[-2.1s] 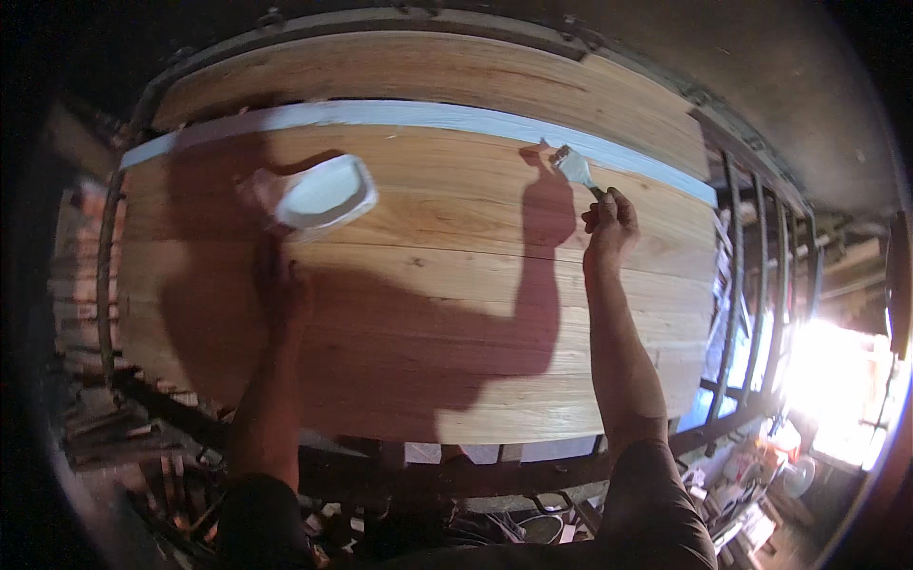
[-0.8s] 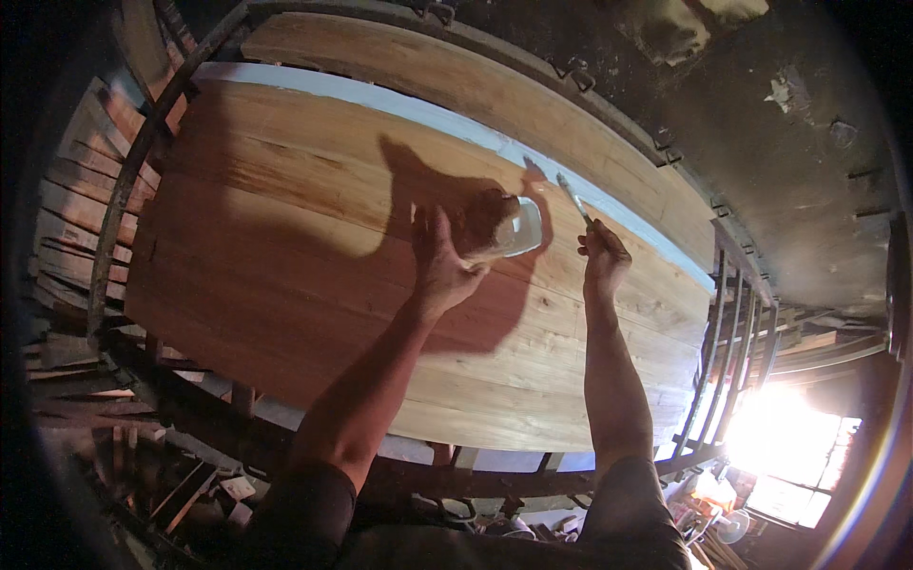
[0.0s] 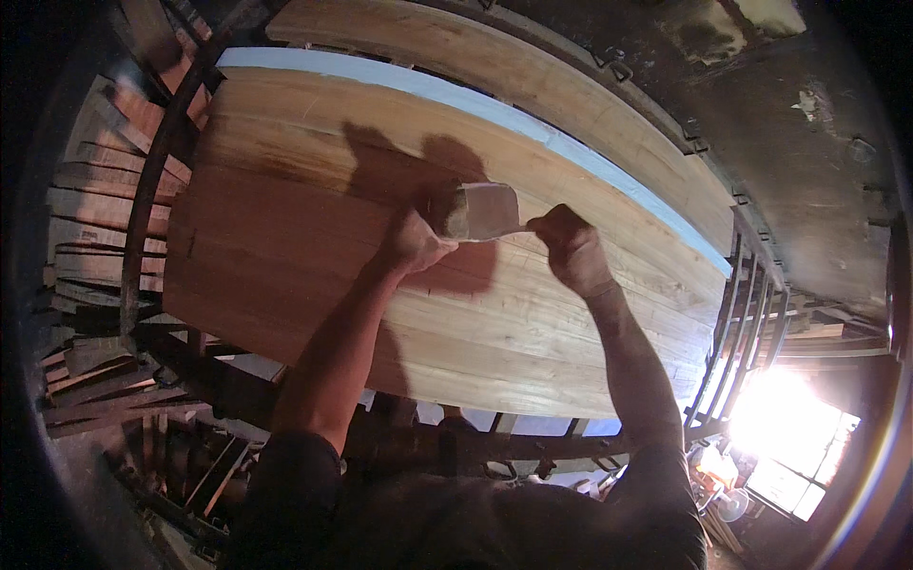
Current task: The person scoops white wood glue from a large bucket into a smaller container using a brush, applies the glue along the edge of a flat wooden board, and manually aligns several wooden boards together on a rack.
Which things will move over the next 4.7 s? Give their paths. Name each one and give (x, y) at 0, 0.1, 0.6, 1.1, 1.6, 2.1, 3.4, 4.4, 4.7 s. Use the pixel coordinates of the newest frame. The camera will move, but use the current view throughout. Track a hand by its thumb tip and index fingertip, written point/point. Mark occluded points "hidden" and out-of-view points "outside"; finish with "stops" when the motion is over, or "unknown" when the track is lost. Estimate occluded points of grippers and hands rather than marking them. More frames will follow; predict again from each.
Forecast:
glue brush: (519, 229) (519, 221) (589, 192) (562, 155) (489, 103) (484, 110) (436, 81) (317, 45) (556, 153)
left hand: (462, 237)/(458, 194) (459, 237)/(454, 194) (408, 238)/(388, 197) (358, 217)/(346, 191) (357, 217)/(344, 190) (357, 217)/(347, 189) (371, 213)/(356, 186) stops
right hand: (543, 229)/(532, 223) (555, 217)/(548, 214) (617, 203)/(609, 205) (585, 168)/(585, 167) (520, 107)/(522, 104) (512, 124)/(513, 120) (479, 73)/(484, 84) (351, 32)/(357, 37) (594, 161)/(594, 168)

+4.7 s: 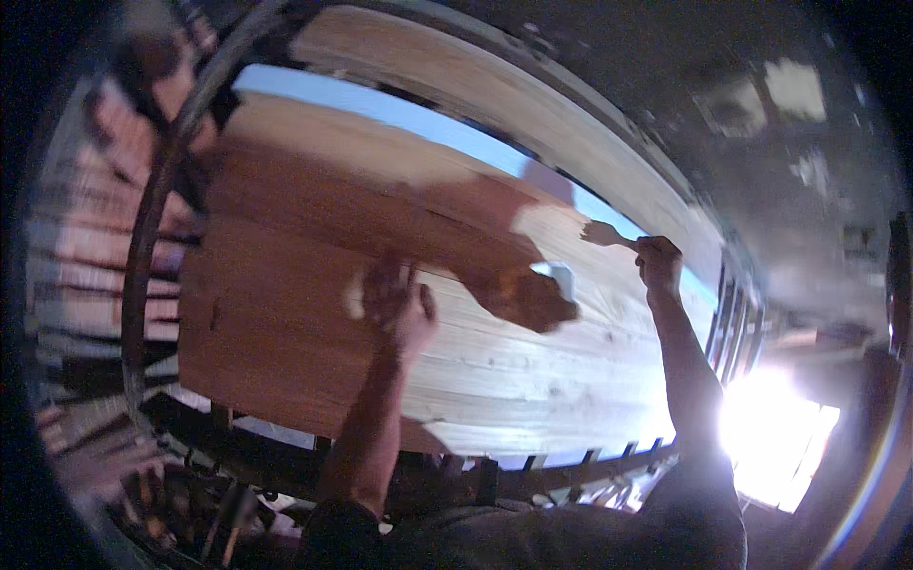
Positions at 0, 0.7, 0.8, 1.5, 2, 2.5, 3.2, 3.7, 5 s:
glue brush: (611, 237) (557, 310) (557, 310) (557, 310) (557, 310) (557, 310) (557, 310) hidden hidden
long wooden board with glue-coated edge: (549, 181) (549, 181) (549, 181) (546, 197) (545, 201) (524, 187) (522, 131) (522, 131) (618, 236)
left hand: (425, 287)/(413, 259) (486, 204)/(470, 143) (480, 205)/(463, 149) (454, 168)/(454, 133) (495, 171)/(512, 144) (470, 167)/(475, 136) (565, 360)/(565, 332) (638, 354)/(640, 331) (643, 350)/(641, 331)
right hand: (636, 241)/(634, 245) (611, 290)/(619, 284) (616, 275)/(630, 268) (612, 245)/(627, 231) (614, 256)/(635, 241) (611, 285)/(630, 269) (630, 381)/(639, 372) (691, 417)/(689, 413) (701, 289)/(695, 291)

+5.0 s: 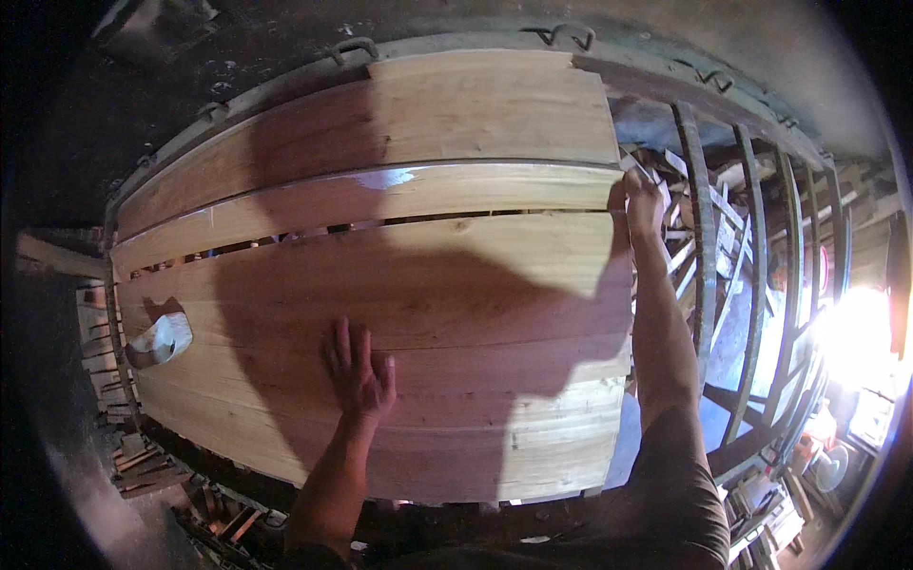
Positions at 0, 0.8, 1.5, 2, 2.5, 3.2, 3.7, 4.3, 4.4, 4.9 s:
long wooden board with glue-coated edge: (292, 207) (321, 186) (319, 190) (330, 189) (325, 188) (332, 178) (313, 185) (325, 191) (316, 175) (316, 175)
left hand: (394, 356)/(370, 327) (405, 349)/(381, 324) (354, 287)/(330, 266) (320, 205)/(283, 193) (288, 174)/(305, 173) (362, 146)/(376, 149) (409, 124)/(415, 128) (393, 184)/(376, 184) (395, 211)/(373, 199) (278, 367)/(257, 357)
right hand: (631, 175)/(629, 182) (641, 179)/(641, 176) (620, 196)/(625, 203) (605, 196)/(621, 205) (605, 194)/(612, 204) (603, 196)/(620, 195) (548, 235)/(586, 205) (552, 237)/(580, 205) (561, 236)/(585, 207) (490, 240)/(486, 211)

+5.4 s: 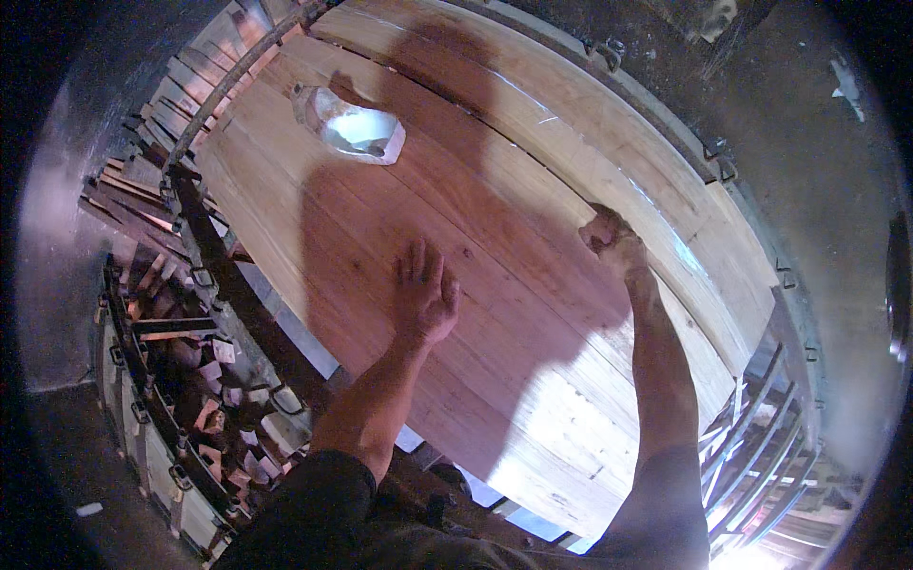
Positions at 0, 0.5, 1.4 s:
long bare wooden board: (553, 204) (554, 184) (529, 163)
left hand: (453, 280)/(434, 247) (463, 280)/(445, 247) (376, 235)/(366, 199)
right hand: (591, 240)/(597, 210) (584, 235)/(589, 212) (516, 186)/(508, 172)

